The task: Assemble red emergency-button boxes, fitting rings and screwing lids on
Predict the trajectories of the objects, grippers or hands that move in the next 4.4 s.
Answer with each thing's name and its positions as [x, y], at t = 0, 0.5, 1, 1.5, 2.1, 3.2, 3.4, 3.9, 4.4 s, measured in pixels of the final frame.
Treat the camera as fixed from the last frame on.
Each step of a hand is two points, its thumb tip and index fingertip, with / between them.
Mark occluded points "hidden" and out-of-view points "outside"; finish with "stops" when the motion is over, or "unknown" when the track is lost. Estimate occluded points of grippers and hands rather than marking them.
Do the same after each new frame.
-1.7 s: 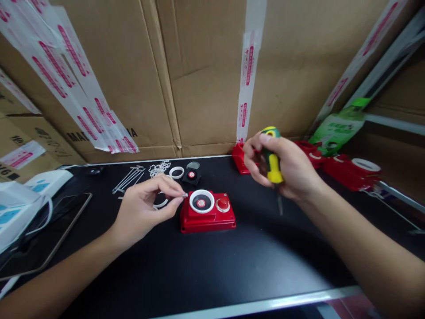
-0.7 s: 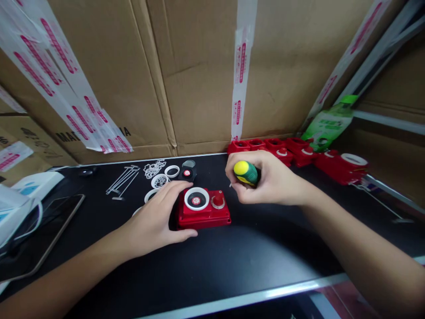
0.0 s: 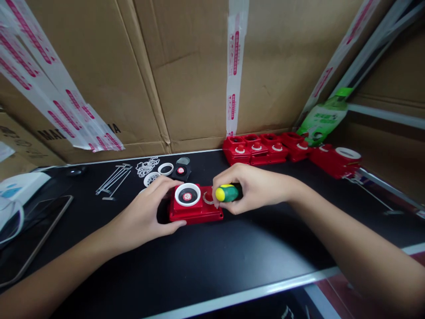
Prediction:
green and yellow screwdriver: [229, 193] [227, 200] [226, 200] [229, 184] [237, 159] [229, 163] [229, 163] [224, 172] [215, 173]
right hand: [228, 208]/[224, 209] [230, 211]/[222, 211] [229, 210]/[221, 212] [218, 202]/[219, 197] [241, 133]/[232, 153] [220, 140]/[222, 161] [220, 142]/[222, 161] [223, 188]/[208, 166] [213, 197]/[211, 176]

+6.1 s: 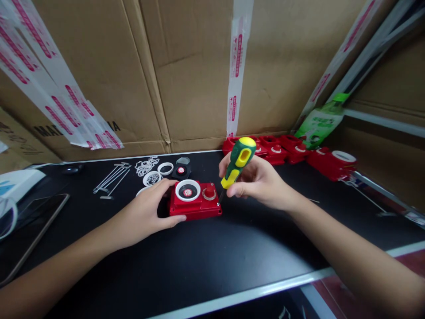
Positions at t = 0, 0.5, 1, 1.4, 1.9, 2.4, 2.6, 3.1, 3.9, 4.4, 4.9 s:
green and yellow screwdriver: [234, 169] [227, 170] [224, 169] [228, 168] [228, 167] [230, 167] [228, 168] [229, 168] [237, 169] [236, 169] [232, 172]
right hand: [222, 198]/[226, 172] [224, 194]/[221, 175] [213, 200]/[215, 175] [224, 189]/[212, 179] [213, 201]/[220, 176] [227, 188]/[210, 173] [224, 194]/[212, 176] [214, 201]/[216, 174] [231, 187]/[221, 175] [229, 187]/[218, 177] [225, 196]/[226, 188]

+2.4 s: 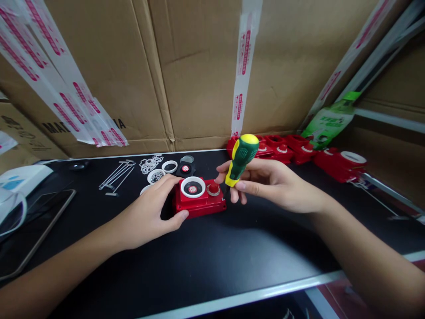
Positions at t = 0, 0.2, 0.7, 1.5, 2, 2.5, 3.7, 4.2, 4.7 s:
right hand: [234, 187]/[217, 171] [231, 193]/[219, 174] [221, 199]/[222, 172] [239, 186]/[228, 174] [236, 186]/[224, 176] [232, 195]/[233, 187] [229, 192]/[220, 174] [222, 196]/[230, 176] [235, 193]/[222, 176]

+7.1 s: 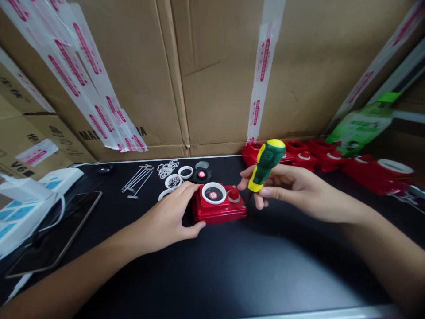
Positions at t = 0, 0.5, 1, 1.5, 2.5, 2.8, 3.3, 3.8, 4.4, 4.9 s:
left hand: [203, 222]/[209, 193] [205, 223]/[208, 196] [206, 222]/[209, 195] [207, 221]/[208, 192] [203, 220]/[205, 186] [206, 224]/[205, 190] [204, 221]/[205, 184] [204, 221]/[206, 187] [209, 236]/[209, 194] [212, 240]/[210, 199]
right hand: [259, 191]/[242, 178] [246, 201]/[253, 180] [256, 185]/[244, 162] [250, 199]/[249, 171] [256, 204]/[246, 188] [250, 205]/[252, 186] [260, 199]/[247, 178] [261, 201]/[249, 190] [244, 198]/[256, 181] [244, 186]/[261, 179]

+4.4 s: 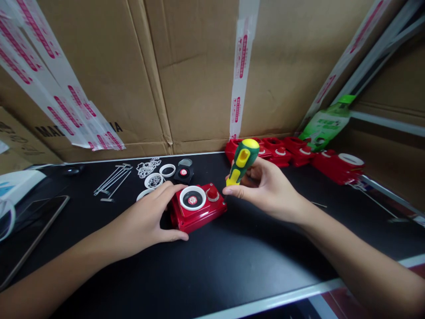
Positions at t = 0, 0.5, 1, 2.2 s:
red emergency-button box with white ring: [199, 207] [202, 209] [213, 222] [235, 256]
green and yellow screwdriver: [239, 168] [241, 164] [243, 160] [216, 186]
small silver screw: [224, 203] [227, 200] [232, 196] [207, 226]
left hand: [189, 234]/[190, 192] [191, 238]/[191, 197] [185, 247]/[208, 217] [199, 272]/[210, 221]
right hand: [220, 194]/[232, 176] [221, 182]/[237, 175] [224, 176]/[238, 168] [209, 216]/[202, 193]

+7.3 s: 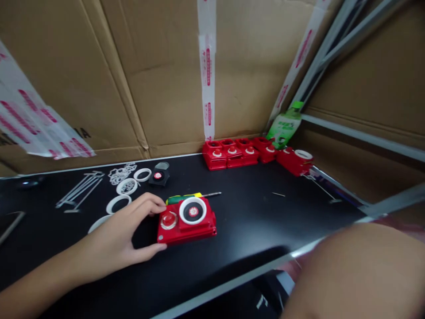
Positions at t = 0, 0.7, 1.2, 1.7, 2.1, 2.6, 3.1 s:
red emergency-button box with white ring: [187, 222] [187, 219] [187, 220] [186, 221] [178, 219] [175, 220] [175, 220]
small silver screw: hidden hidden hidden hidden [170, 172] [195, 187] [195, 200]
left hand: [164, 239]/[166, 215] [167, 246]/[166, 214] [167, 250]/[168, 208] [164, 247]/[169, 208] [156, 242]/[168, 203] [155, 240]/[170, 206] [164, 235]/[172, 199]

